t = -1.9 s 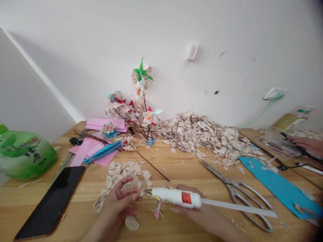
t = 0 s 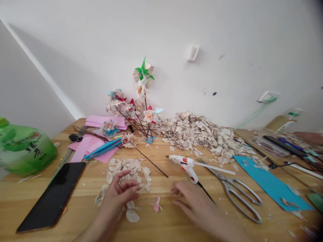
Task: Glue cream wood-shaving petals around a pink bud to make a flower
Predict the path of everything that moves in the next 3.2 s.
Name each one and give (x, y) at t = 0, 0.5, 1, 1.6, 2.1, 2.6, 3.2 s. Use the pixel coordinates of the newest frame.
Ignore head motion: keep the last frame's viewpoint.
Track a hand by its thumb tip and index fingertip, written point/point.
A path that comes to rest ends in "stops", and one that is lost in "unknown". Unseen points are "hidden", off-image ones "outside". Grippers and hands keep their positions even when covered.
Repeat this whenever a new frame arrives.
pink bud with cream petals: (157, 205) (160, 189) (163, 204) (160, 214) (159, 214) (159, 212) (158, 208)
cream wood-shaving petal: (141, 187) (143, 190) (150, 198) (155, 214) hidden hidden hidden
left hand: (139, 185)/(129, 172) (142, 189)/(132, 174) (150, 197)/(138, 179) (146, 213)/(145, 188) (145, 216)/(148, 189) (143, 216)/(151, 185) (149, 213)/(145, 180)
right hand: (181, 200)/(174, 196) (160, 193)/(166, 184) (163, 197)/(169, 193) (169, 209)/(166, 221) (170, 210)/(162, 217) (168, 205)/(170, 215) (169, 203)/(171, 213)

